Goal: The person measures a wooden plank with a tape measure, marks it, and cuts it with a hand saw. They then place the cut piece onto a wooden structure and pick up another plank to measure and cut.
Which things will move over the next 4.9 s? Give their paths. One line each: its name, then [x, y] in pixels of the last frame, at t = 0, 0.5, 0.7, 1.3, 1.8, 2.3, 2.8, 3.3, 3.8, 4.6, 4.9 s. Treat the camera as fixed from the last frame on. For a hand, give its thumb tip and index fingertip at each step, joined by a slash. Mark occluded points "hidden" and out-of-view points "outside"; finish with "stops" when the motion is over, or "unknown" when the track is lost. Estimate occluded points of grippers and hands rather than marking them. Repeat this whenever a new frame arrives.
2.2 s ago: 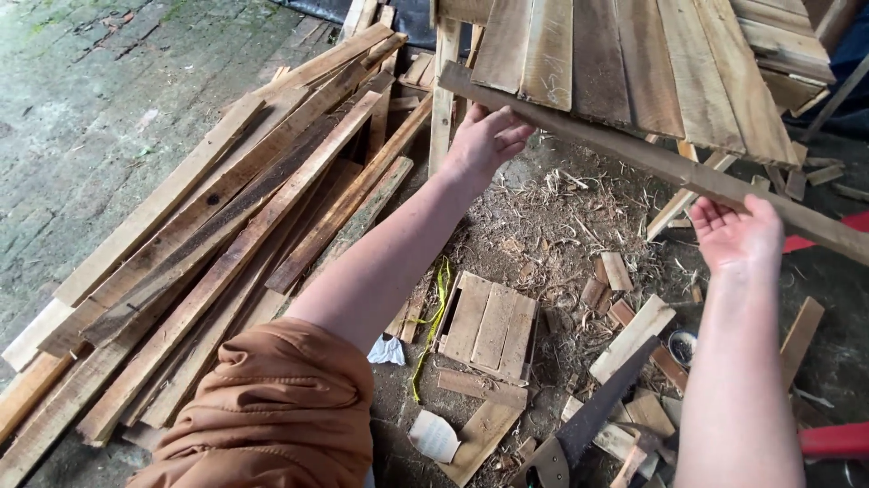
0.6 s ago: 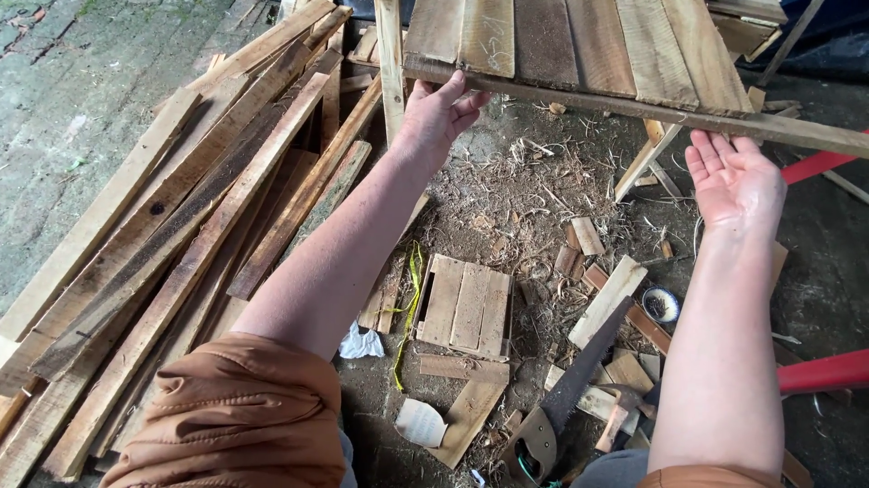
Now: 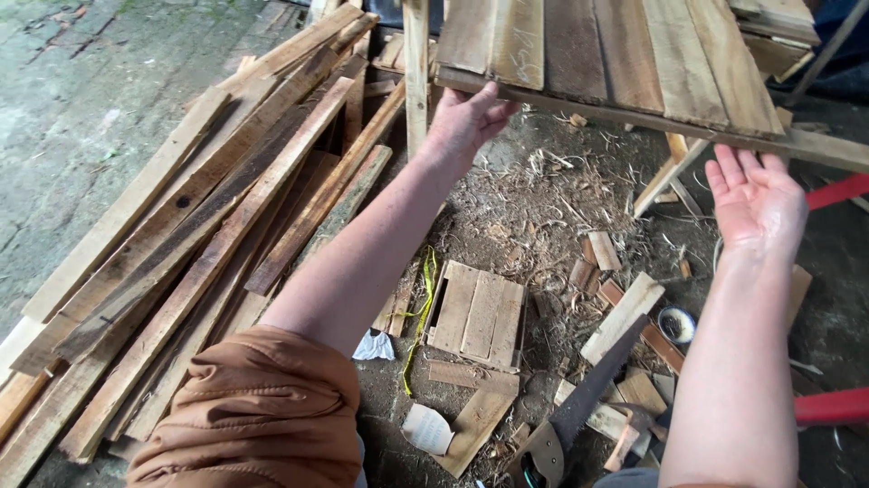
left hand: [491, 90]/[491, 79] [496, 91]/[495, 82] [497, 93]/[495, 81] [495, 91]/[492, 81] [491, 93]/[488, 84] [493, 89]/[491, 80] [493, 89]/[492, 79] [498, 86]/[496, 75] [496, 90]/[492, 77] [485, 88]/[477, 87] [477, 85]/[472, 81]
right hand: [750, 173]/[754, 137] [753, 172]/[769, 156] [757, 170]/[765, 138] [753, 172]/[757, 135] [750, 172]/[759, 137] [750, 168]/[766, 137] [749, 169]/[765, 139] [749, 169]/[757, 135] [748, 176]/[774, 151] [748, 171]/[754, 144] [775, 164]/[742, 158]

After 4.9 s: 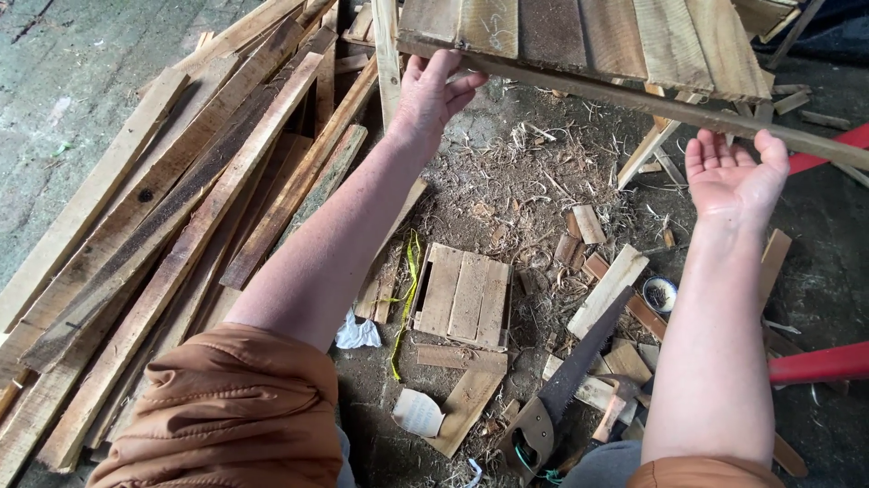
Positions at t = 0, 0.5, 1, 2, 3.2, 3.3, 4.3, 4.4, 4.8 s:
long wooden plank with a saw notch: [720, 122] [746, 135] [732, 210] [680, 203] [713, 163] [713, 156] [729, 135] stops
left hand: [453, 57]/[448, 52] [419, 52]/[437, 77] [424, 42]/[427, 49] [368, 98]/[361, 90] [415, 89]/[419, 82] [414, 79]/[417, 78] [424, 73]/[414, 62] [424, 74]/[411, 61] [429, 74]/[420, 67]
right hand: [763, 134]/[729, 128] [848, 144]/[796, 129] [795, 239]/[760, 230] [753, 234]/[747, 238] [757, 170]/[743, 170] [758, 164]/[743, 164] [759, 157]/[759, 153] stops

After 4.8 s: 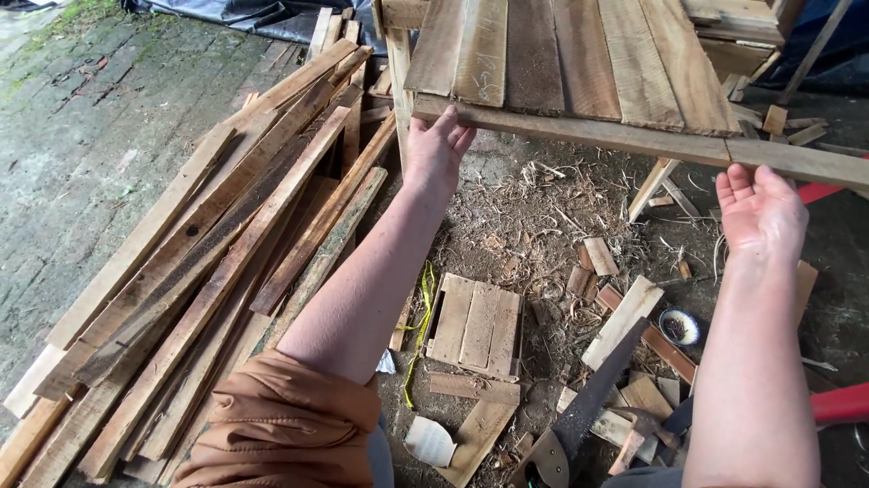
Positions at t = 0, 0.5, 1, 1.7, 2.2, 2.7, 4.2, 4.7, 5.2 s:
long wooden plank with a saw notch: [726, 152] [720, 147] [720, 150] [718, 154] [720, 151] [722, 150] [689, 156] [506, 142] [429, 122]
left hand: [447, 112]/[440, 107] [446, 110]/[438, 104] [447, 107]/[440, 104] [441, 104]/[433, 97] [439, 102]/[431, 93] [440, 103]/[432, 96] [433, 103]/[414, 96] [349, 112]/[337, 120] [328, 111]/[320, 116]
right hand: [765, 170]/[762, 167] [758, 168]/[755, 161] [758, 169]/[754, 162] [750, 173]/[748, 169] [754, 170]/[750, 168] [760, 167]/[756, 162] [733, 162]/[723, 161] [723, 171]/[713, 181] [650, 135]/[646, 149]

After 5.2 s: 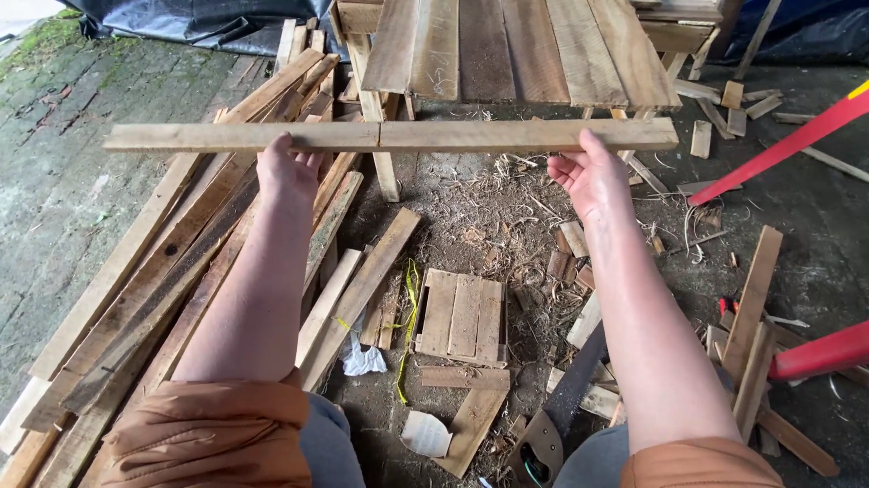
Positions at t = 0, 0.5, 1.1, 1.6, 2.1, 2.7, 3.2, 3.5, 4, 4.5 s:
long wooden plank with a saw notch: [382, 136] [353, 124] [339, 118] [343, 119] [340, 118] [337, 120] [343, 121] [341, 127] [350, 145] [446, 192]
left hand: [282, 134]/[274, 140] [283, 122]/[264, 112] [274, 120]/[253, 108] [274, 122]/[254, 111] [271, 121]/[251, 112] [272, 122]/[254, 113] [275, 122]/[257, 112] [272, 129]/[258, 125] [232, 115]/[267, 125] [313, 142]/[346, 136]
right hand: [587, 127]/[586, 140] [582, 120]/[578, 133] [578, 123]/[569, 126] [575, 118]/[567, 132] [572, 120]/[568, 132] [572, 123]/[562, 128] [575, 123]/[564, 127] [568, 125]/[561, 127] [624, 123]/[601, 134] [823, 152]/[764, 135]

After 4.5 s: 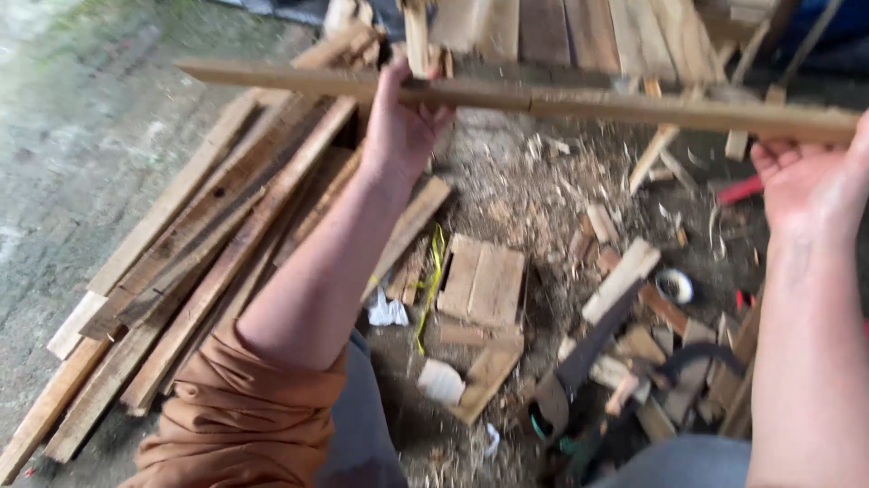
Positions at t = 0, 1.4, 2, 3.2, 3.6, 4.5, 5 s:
long wooden plank with a saw notch: [527, 99] [657, 223] [758, 359] [721, 400] stops
left hand: [403, 66]/[425, 70] [612, 166]/[603, 95] [466, 197]/[483, 161] [420, 141]/[425, 110] [380, 95]/[374, 80] [290, 39]/[309, 19] [402, 219]/[395, 213]
right hand: outside/[820, 108] [605, 314]/[649, 303] [689, 408]/[719, 425] [528, 309]/[538, 290] [368, 351]/[384, 273] outside/[267, 434] outside

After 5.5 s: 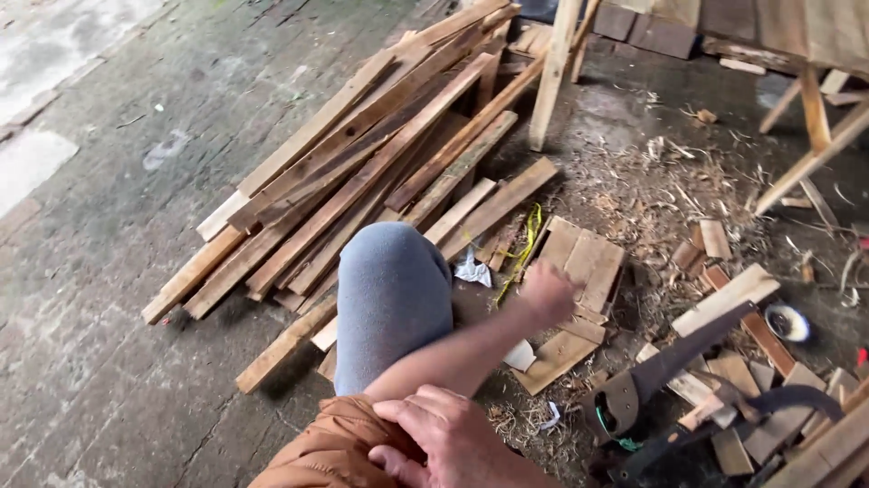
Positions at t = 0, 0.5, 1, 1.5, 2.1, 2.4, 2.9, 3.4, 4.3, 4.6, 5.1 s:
shorter pale wooden plank: [437, 233] [437, 233] [422, 246] [429, 247] [540, 249] [668, 289] [780, 314] [779, 301] [866, 352] outside outside
left hand: [566, 298]/[573, 286] [479, 319]/[474, 314] [397, 287]/[386, 278] [410, 280]/[397, 270] [498, 254]/[495, 257] [597, 269]/[604, 256] [621, 343]/[631, 291] [646, 342]/[641, 362] [619, 339]/[627, 343] [638, 377]/[644, 372] [694, 290]/[709, 255]
right hand: [376, 454]/[375, 413] [424, 380]/[420, 363] [440, 383]/[438, 356] [471, 367]/[466, 341] [538, 325]/[534, 317] [621, 313]/[620, 314] [711, 332]/[711, 342] [750, 339]/[736, 338] [835, 388]/[831, 381] [830, 362]/[832, 344] [684, 310]/[661, 294]

